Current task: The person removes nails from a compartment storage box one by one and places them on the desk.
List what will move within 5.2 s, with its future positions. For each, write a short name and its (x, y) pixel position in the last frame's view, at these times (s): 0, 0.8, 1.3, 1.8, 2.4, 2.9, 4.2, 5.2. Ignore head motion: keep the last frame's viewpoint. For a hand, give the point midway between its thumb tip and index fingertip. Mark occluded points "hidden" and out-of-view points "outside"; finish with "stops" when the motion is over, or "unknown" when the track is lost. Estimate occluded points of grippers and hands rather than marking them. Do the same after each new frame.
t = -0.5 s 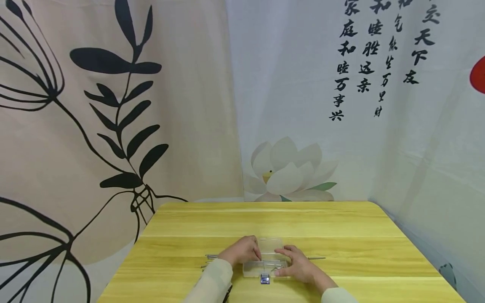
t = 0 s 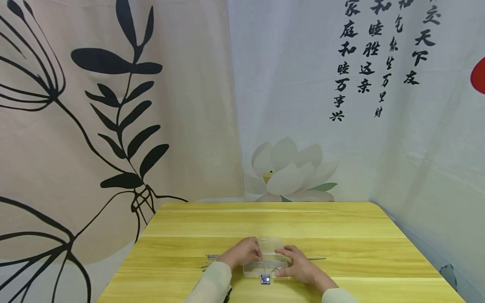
silver metal nail: (266, 260) (252, 243) (220, 248) (215, 254) stops
left hand: (257, 260) (245, 242) (216, 247) (210, 252) (215, 246) (239, 240) (264, 257) (263, 260)

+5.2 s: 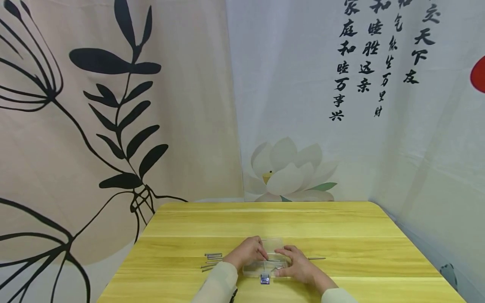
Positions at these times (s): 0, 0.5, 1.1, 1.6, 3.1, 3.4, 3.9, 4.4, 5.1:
silver metal nail: (272, 260) (272, 261) (272, 262) (271, 262) (255, 241) (236, 235) (210, 249) (207, 258) (208, 262)
left hand: (262, 260) (261, 261) (261, 260) (261, 260) (239, 242) (222, 236) (198, 249) (196, 258) (197, 255)

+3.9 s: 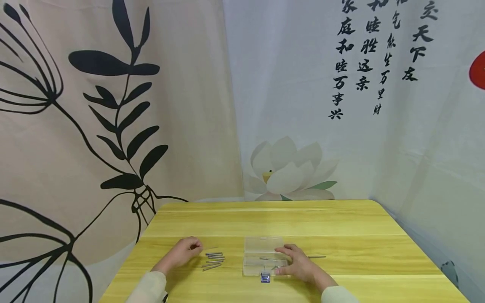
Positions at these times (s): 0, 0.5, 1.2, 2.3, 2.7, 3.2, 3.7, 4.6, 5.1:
silver metal nail: (210, 248) (208, 257) (208, 261) stops
left hand: (198, 249) (197, 258) (198, 255) (250, 244) (260, 250) (260, 254) (260, 257) stops

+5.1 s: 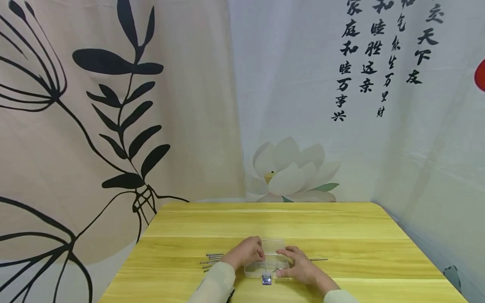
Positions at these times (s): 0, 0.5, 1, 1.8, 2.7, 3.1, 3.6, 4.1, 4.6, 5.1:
silver metal nail: (271, 262) (266, 253) (248, 243) (212, 252) (208, 260) stops
left hand: (260, 261) (256, 253) (238, 243) (201, 254) (200, 254) (216, 245) (239, 247) (248, 252) (250, 256) (251, 258)

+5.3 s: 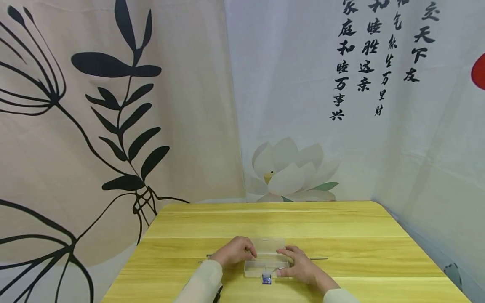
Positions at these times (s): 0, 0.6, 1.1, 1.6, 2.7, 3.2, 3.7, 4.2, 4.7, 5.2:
silver metal nail: hidden (257, 261) (258, 262) (259, 261) (221, 245) (213, 249) (213, 253) stops
left hand: (250, 258) (250, 259) (251, 261) (251, 259) (214, 246) (206, 250) (207, 250) (215, 245) (239, 243) (257, 252)

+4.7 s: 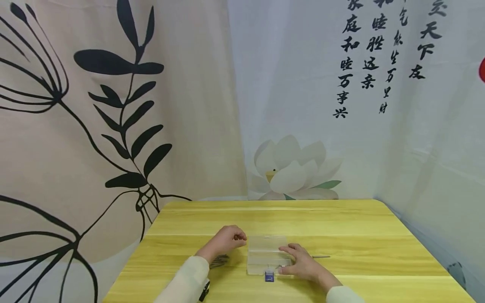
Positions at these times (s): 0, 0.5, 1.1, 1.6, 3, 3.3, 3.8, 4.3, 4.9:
left hand: (241, 241) (259, 250) (270, 258) (275, 263) (278, 267) (278, 268) (278, 269) stops

